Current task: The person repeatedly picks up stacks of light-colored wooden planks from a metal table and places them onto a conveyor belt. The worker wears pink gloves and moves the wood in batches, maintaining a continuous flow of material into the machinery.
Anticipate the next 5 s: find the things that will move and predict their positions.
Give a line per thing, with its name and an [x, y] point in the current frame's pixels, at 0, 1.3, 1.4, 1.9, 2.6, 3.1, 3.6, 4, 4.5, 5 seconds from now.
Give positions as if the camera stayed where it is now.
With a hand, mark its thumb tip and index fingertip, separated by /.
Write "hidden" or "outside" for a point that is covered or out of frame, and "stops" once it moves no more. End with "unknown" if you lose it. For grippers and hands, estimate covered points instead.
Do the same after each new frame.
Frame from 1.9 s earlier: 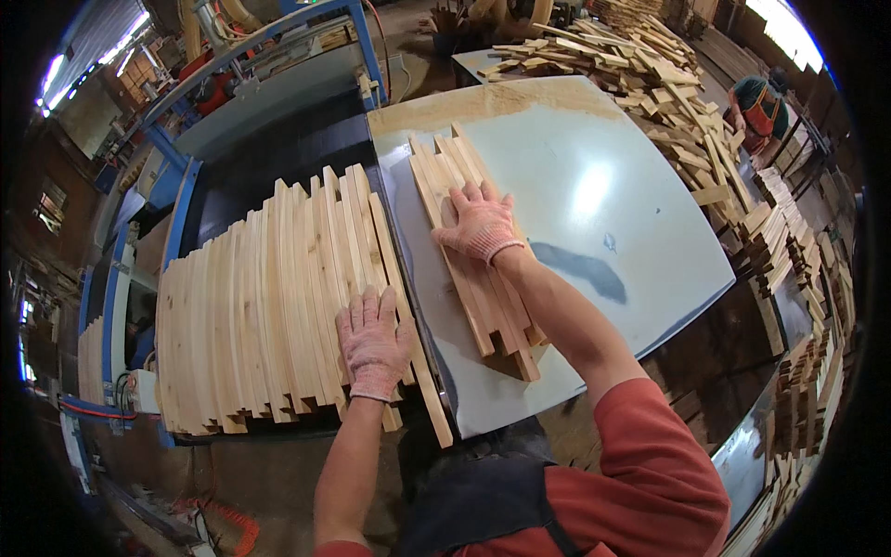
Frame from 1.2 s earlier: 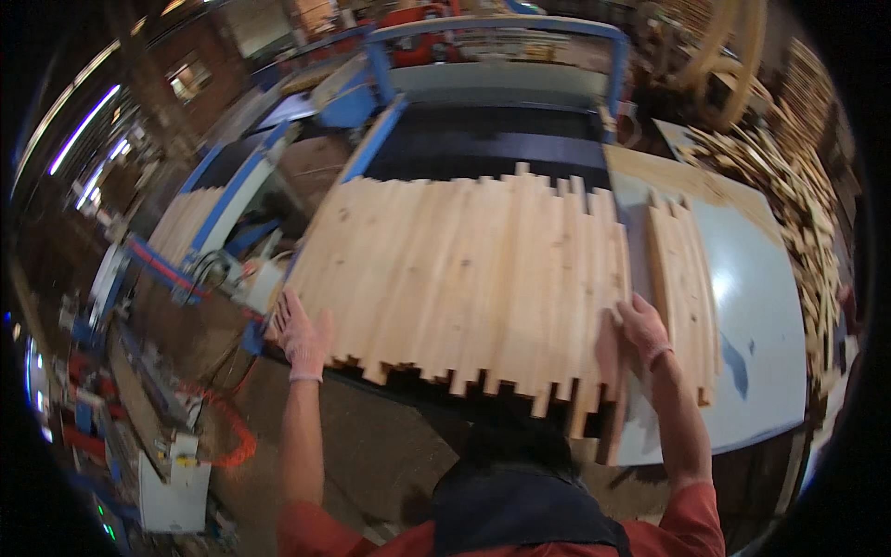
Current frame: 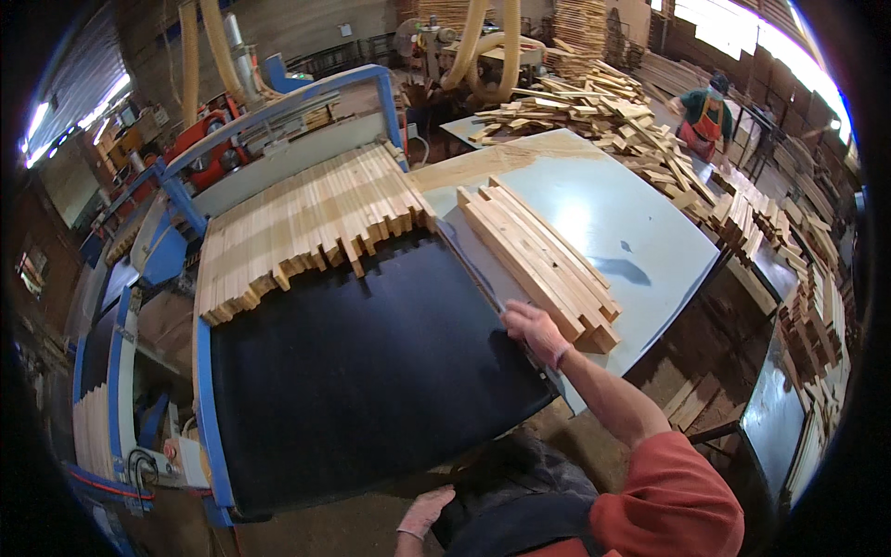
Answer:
wooden plank with a dark knot: hidden hidden hidden hidden [746, 256] [747, 263] [751, 263] [752, 266] [750, 254] [750, 199]
left hand: [448, 493]/[451, 492] [623, 384]/[611, 391] [635, 376]/[622, 383] [704, 332]/[696, 337] [716, 285]/[710, 291] [740, 272]/[734, 278] [746, 277]/[743, 286] [762, 276]/[753, 277] [761, 268]/[751, 261] [765, 204]/[761, 206]
right hand: [508, 316]/[502, 311] [660, 470]/[656, 477] [665, 470]/[659, 478] [718, 403]/[715, 405] [744, 336]/[741, 339] [747, 271]/[741, 277] [753, 264]/[747, 270] [758, 274]/[750, 279] [745, 277]/[743, 278] [745, 255]/[745, 267]

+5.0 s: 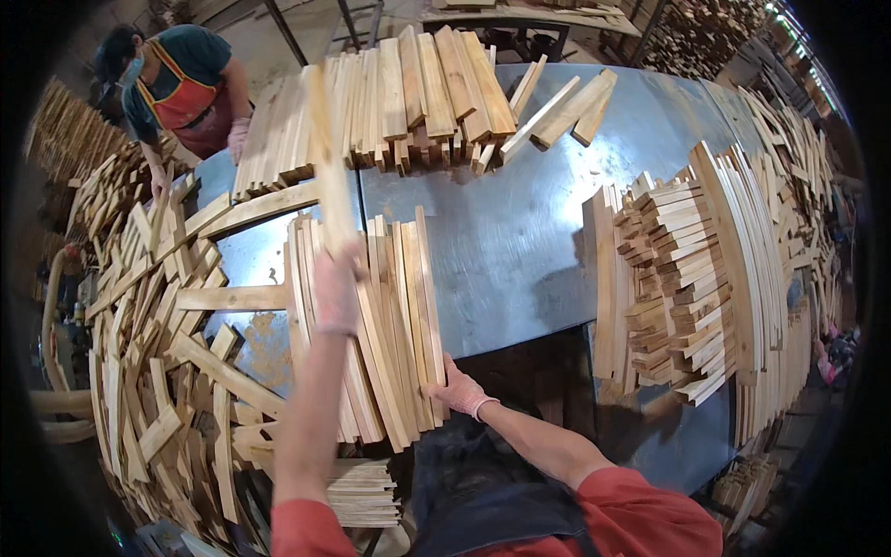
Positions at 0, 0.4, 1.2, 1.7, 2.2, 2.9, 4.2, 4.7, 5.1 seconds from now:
bundle of pale and reddish wooden planks: [369, 327] [369, 327] [369, 327] [356, 336] [375, 321] [364, 329] [377, 333] [439, 373] [438, 370]
wooden plank with a dark knot: [329, 167] [305, 115] [305, 115] [305, 115] [305, 115] [305, 115] [305, 115] hidden hidden
single yellowish wooden plank: [379, 334] [379, 334] [390, 356] [348, 547] [361, 482] [360, 477] hidden hidden hidden
left hand: [353, 244]/[350, 250] [373, 247]/[364, 232] [426, 396]/[413, 376] [367, 550]/[364, 547] [369, 483]/[371, 483] [347, 455]/[345, 455] [330, 368]/[327, 366] [399, 419]/[386, 407] [409, 421]/[406, 403]
right hand: [425, 389]/[447, 353] [420, 382]/[440, 348] [457, 383]/[458, 354] [426, 371]/[433, 345] [450, 347]/[459, 340] [440, 368]/[453, 357] [436, 331]/[446, 303] [507, 374]/[506, 357] [503, 367]/[495, 351]

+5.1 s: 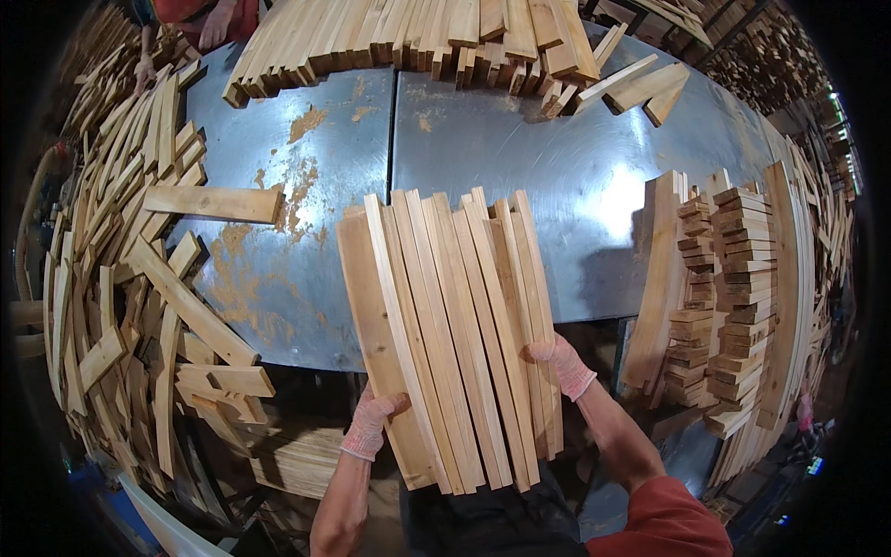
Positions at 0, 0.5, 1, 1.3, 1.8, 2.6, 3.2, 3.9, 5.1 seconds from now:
bundle of pale and reddish wooden planks: [452, 338] [457, 380] [369, 535] outside outside outside outside outside hidden
left hand: [398, 397]/[396, 371] [420, 424]/[416, 397] [397, 501]/[374, 468] outside/[344, 553] outside outside outside outside outside
right hand: [530, 351]/[518, 328] [548, 358]/[535, 327] [527, 384]/[492, 352] [393, 530]/[349, 481] outside outside outside outside outside

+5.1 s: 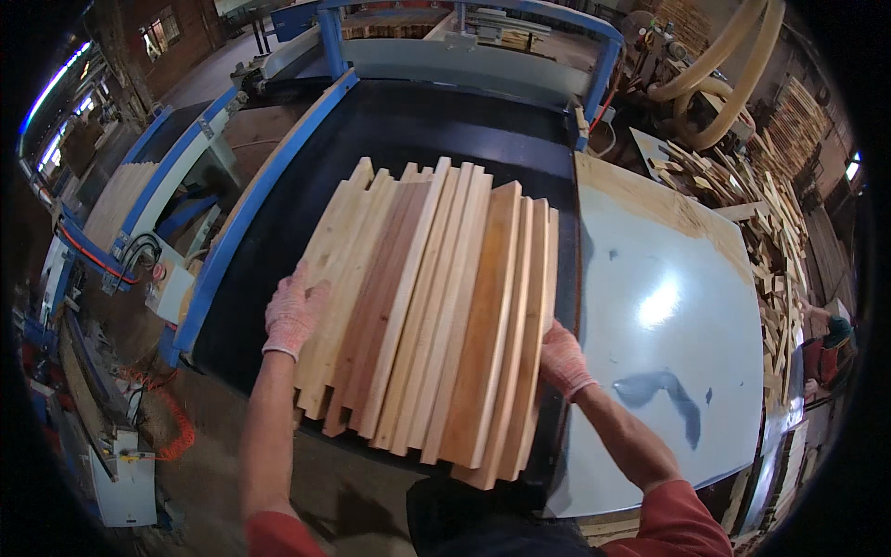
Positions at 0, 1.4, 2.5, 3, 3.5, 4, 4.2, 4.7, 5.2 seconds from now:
small bundle of wooden planks: [338, 278] [231, 247] hidden hidden hidden hidden hidden hidden hidden
bundle of pale and reddish wooden planks: [445, 317] [325, 278] [378, 278] hidden hidden hidden hidden hidden hidden
left hand: [328, 287]/[301, 264] [295, 299]/[299, 248] [491, 462]/[508, 431] outside/[628, 553] [647, 554]/[645, 547] [707, 526]/[704, 518] [720, 516]/[716, 510] [731, 496]/[726, 490] [734, 518]/[728, 513]
right hand: [522, 333]/[525, 320] [332, 329]/[384, 308] [475, 348]/[476, 336] [608, 529]/[602, 511] outside outside [645, 553]/[641, 554] [709, 531]/[707, 529] outside

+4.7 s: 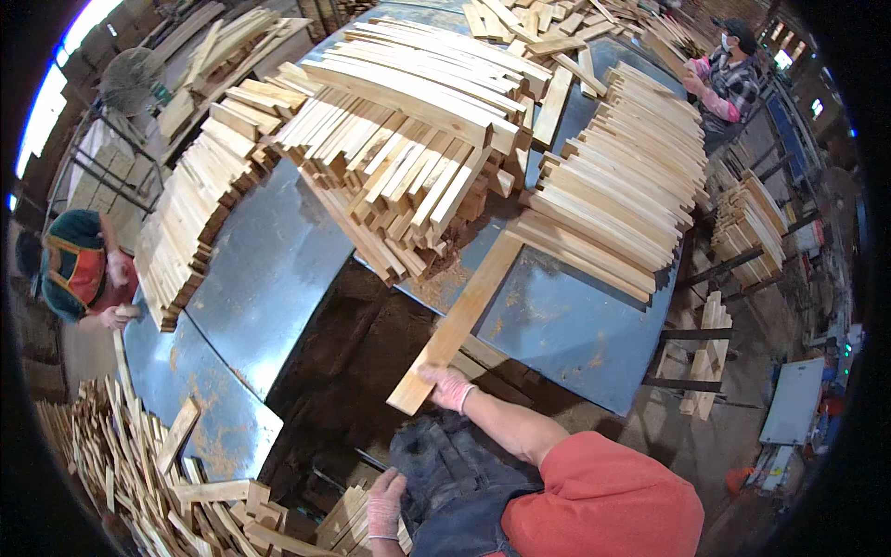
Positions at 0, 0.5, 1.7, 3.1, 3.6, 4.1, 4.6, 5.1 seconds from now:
wooden plank with a dark knot: hidden hidden [171, 247] [171, 247] [174, 251] [176, 251] [202, 296] [232, 339]
flat tan wooden plank: [457, 323] [513, 302] hidden hidden hidden hidden hidden hidden
bundle of pale wooden planks: [192, 209] [192, 209] [192, 209] [189, 209] [192, 215] [194, 218] [214, 256] [247, 297]
left hand: [404, 477]/[398, 470] [394, 405]/[387, 398] [197, 295]/[200, 299] [205, 282]/[192, 302] [210, 290]/[194, 305] [215, 293]/[192, 300] [262, 355]/[237, 361] [298, 406]/[270, 408]
right hand: [421, 369]/[418, 365] [532, 375]/[537, 367] [249, 226]/[260, 220] [249, 204]/[263, 205] [240, 216]/[253, 196] [240, 224]/[249, 185] [293, 273]/[298, 232] [351, 322]/[349, 268]

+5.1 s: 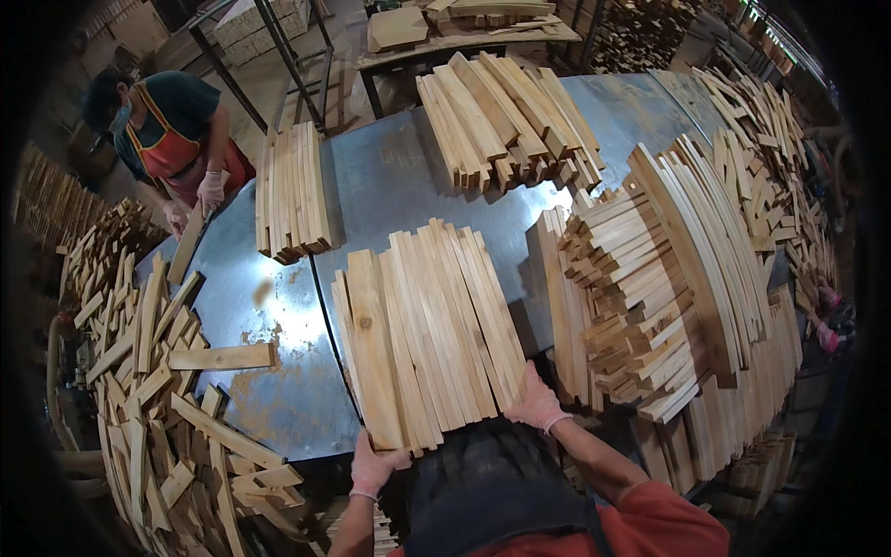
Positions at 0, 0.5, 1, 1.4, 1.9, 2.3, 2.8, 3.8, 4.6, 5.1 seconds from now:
wooden plank with a dark knot: [370, 348] [437, 335] [658, 247] [669, 237] [686, 262] [686, 262] [686, 262] hidden hidden hidden
bundle of pale wooden planks: [429, 334] [451, 342] [465, 367] [437, 345] [438, 343] [427, 327] [435, 354] outside outside outside
left hand: [403, 449]/[365, 428] [421, 406]/[413, 390] [507, 426]/[497, 399] [397, 430]/[387, 419] [359, 375]/[339, 362] [361, 368]/[351, 358] [372, 390]/[371, 378] outside outside unknown
right hand: [509, 413]/[534, 360] [461, 394]/[474, 358] [693, 300]/[691, 306] [699, 313]/[716, 290] [526, 302]/[536, 285] [506, 311]/[515, 295] [513, 334]/[509, 327] outside/[342, 549] outside outside

